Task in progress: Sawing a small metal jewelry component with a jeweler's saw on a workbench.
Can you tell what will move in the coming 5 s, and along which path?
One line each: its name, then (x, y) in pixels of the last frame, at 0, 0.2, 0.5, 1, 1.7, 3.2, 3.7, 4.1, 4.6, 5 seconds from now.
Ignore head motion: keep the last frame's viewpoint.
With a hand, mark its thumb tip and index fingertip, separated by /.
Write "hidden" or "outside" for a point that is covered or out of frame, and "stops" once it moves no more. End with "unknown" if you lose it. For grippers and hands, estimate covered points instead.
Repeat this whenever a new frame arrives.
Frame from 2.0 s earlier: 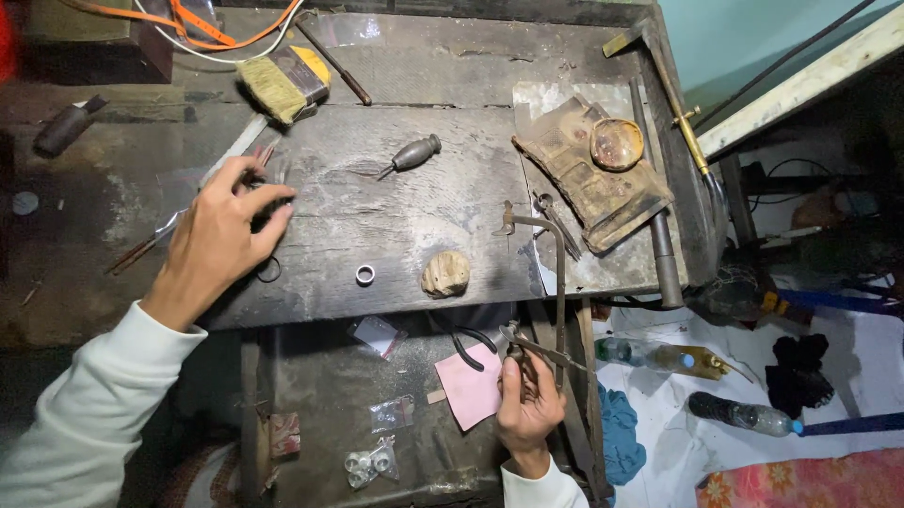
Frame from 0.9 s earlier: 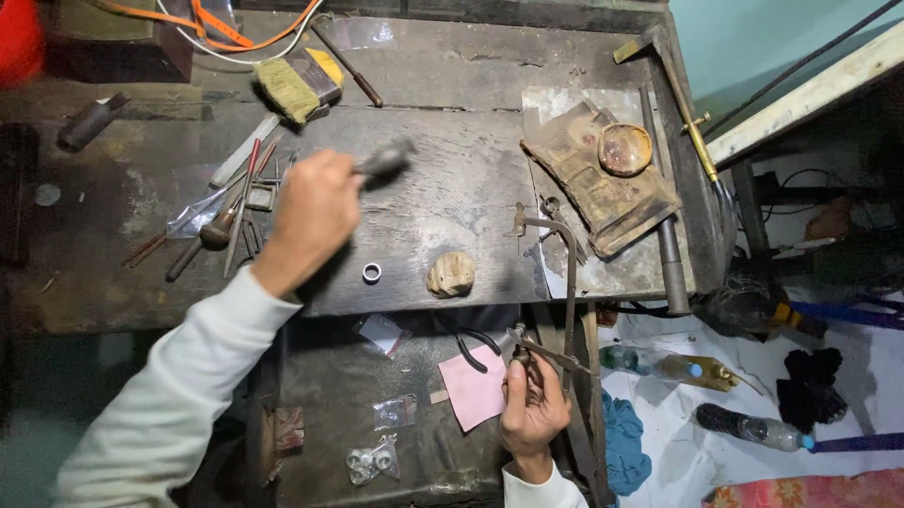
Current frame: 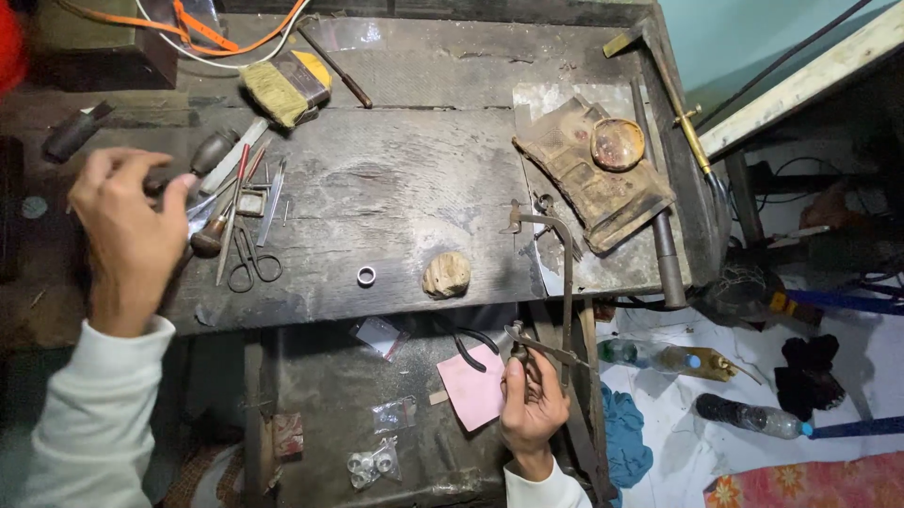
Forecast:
jeweler's saw: (568, 303) (567, 303) (564, 302) (566, 300) (450, 295) (411, 290) (410, 289) (410, 290) (410, 292) (418, 317)
small silver ring: (366, 277) (366, 277) (374, 268) (421, 258) (420, 267) stops
left hand: (188, 177)/(169, 160) (291, 239)/(274, 267) (381, 274)/(383, 257) (422, 271)/(421, 251) (417, 268)/(418, 252) (406, 272)/(414, 264) stops
right hand: (517, 364)/(524, 351) (515, 365)/(528, 350) (513, 363)/(527, 341) (514, 362)/(529, 340) (463, 361)/(469, 324) (440, 345)/(437, 317) (440, 343)/(436, 314) (439, 343)/(437, 315) (441, 344)/(436, 316) (447, 370)/(444, 342)

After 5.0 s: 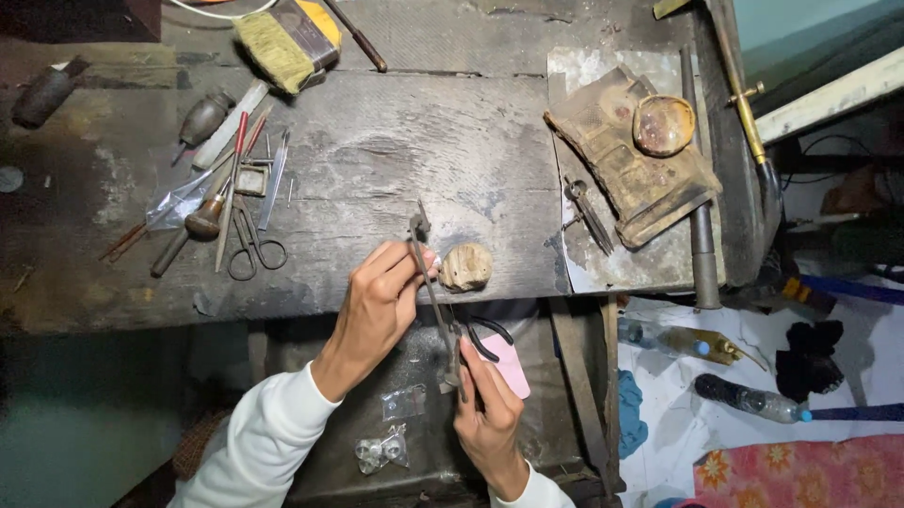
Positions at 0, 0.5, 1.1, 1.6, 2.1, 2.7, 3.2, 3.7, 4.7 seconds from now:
jeweler's saw: (436, 315) (530, 287) (483, 274) (443, 281) (432, 282) (432, 282) (430, 279) (432, 278) (452, 309)
right hand: (466, 373)/(464, 342) (496, 370)/(526, 329) (477, 362)/(485, 339) (463, 351)/(467, 319) (464, 350)/(461, 315) (465, 349)/(462, 316) (467, 350)/(462, 315) (466, 349)/(462, 315) (479, 381)/(478, 348)

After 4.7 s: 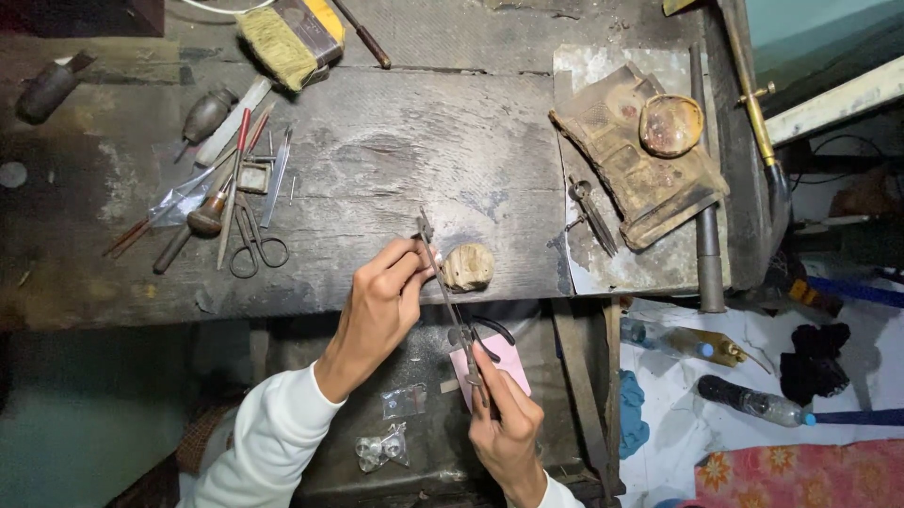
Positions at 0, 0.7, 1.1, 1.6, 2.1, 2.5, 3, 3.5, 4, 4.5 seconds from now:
jeweler's saw: (452, 310) (423, 283) (441, 303) (482, 283) (465, 278) (446, 275) (446, 272) (431, 272) stops
left hand: (425, 266)/(425, 277) (411, 272)/(437, 258) (418, 267)/(436, 258) (444, 270)/(426, 272) (438, 267)/(436, 254) (433, 265)/(431, 261) (432, 266)/(427, 263) (421, 264)/(427, 268) stops
right hand: (478, 383)/(478, 349) (464, 345)/(462, 312) (475, 373)/(472, 340) (493, 366)/(498, 340) (477, 352)/(474, 331) (465, 348)/(468, 318) (466, 344)/(465, 314) stops

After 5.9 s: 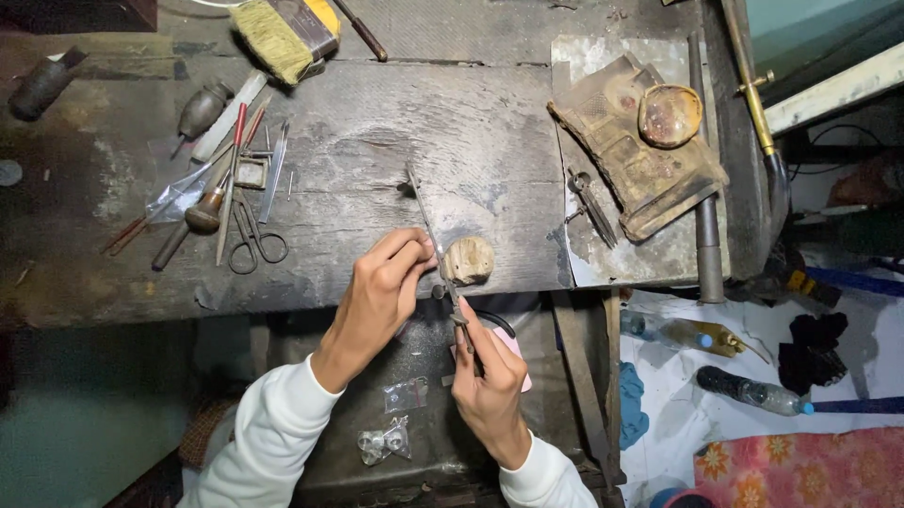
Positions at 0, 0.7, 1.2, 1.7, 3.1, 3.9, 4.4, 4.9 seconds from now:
jeweler's saw: (442, 265) (507, 273) (499, 270) (461, 261) (448, 258) (502, 294) (521, 290) (515, 271)
left hand: (422, 258)/(426, 268) (431, 261)/(447, 244) (448, 261)/(432, 234) (438, 260)/(437, 247) (426, 257)/(432, 255) (433, 257)/(433, 251) (429, 257)/(426, 233) (436, 268)/(439, 256)
right hand: (463, 334)/(462, 301) (498, 355)/(492, 351) (494, 354)/(490, 343) (470, 339)/(469, 317) (467, 337)/(458, 310) (488, 370)/(490, 347) (496, 365)/(488, 366) (481, 374)/(511, 320)

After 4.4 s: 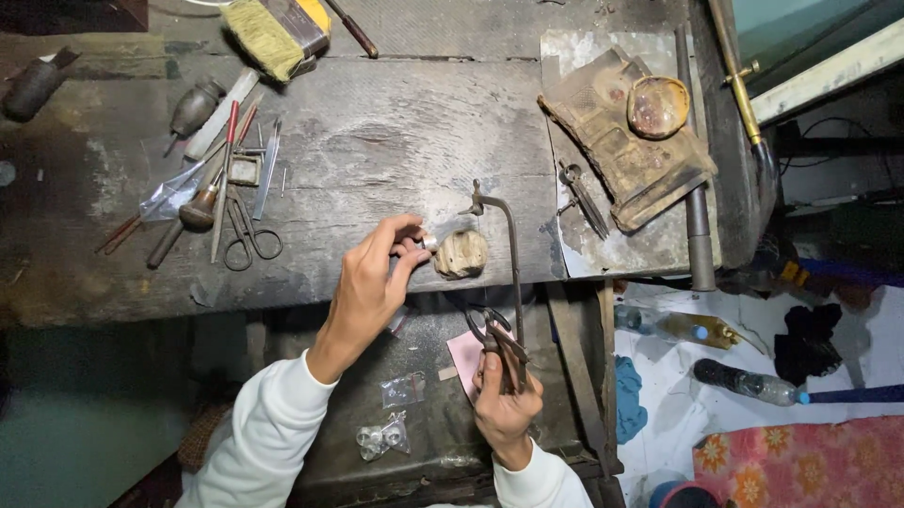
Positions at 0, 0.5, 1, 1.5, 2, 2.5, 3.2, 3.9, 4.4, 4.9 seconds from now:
jeweler's saw: (516, 282) (508, 262) (474, 249) (476, 247) (476, 250) (474, 290) (474, 248) (468, 251) (457, 252) (457, 258)
left hand: (423, 250)/(419, 226) (431, 259)/(433, 248) (431, 260)/(438, 250) (434, 256)/(438, 251) (437, 257)/(439, 254) (436, 256)/(440, 250) stops
right hand: (492, 356)/(484, 358) (477, 365)/(506, 311) (462, 335)/(463, 309) (460, 336)/(463, 309) (455, 340)/(460, 310) (457, 379)/(467, 352) (461, 337)/(467, 309) (462, 346)/(469, 308) (462, 340)/(463, 315) (461, 350)/(462, 321)

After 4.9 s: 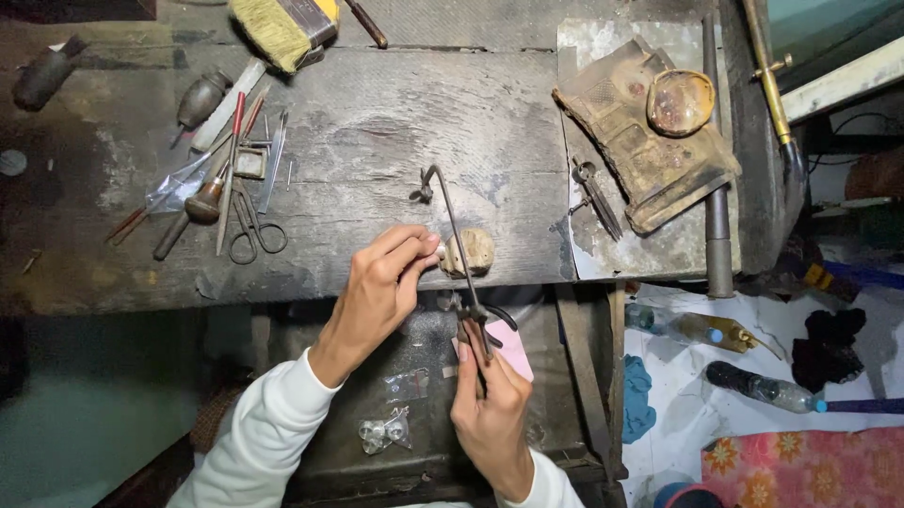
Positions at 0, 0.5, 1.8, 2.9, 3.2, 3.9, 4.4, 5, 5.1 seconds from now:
jeweler's saw: (462, 258) (460, 257) (462, 267) (473, 264) (467, 255) (463, 264) (460, 255) (467, 276) (458, 252)
left hand: (432, 254)/(437, 248) (431, 253)/(436, 255) (432, 257)/(436, 257) (433, 256)/(436, 254) (432, 257)/(437, 249) (430, 255)/(437, 252) (432, 253)/(428, 264) stops
right hand: (463, 353)/(465, 323) (461, 347)/(460, 328) (467, 356)/(465, 337) (478, 361)/(479, 332) (476, 349)/(476, 321) (472, 361)/(474, 328) (462, 343)/(466, 311) (476, 371)/(476, 342) (463, 335)/(457, 330)

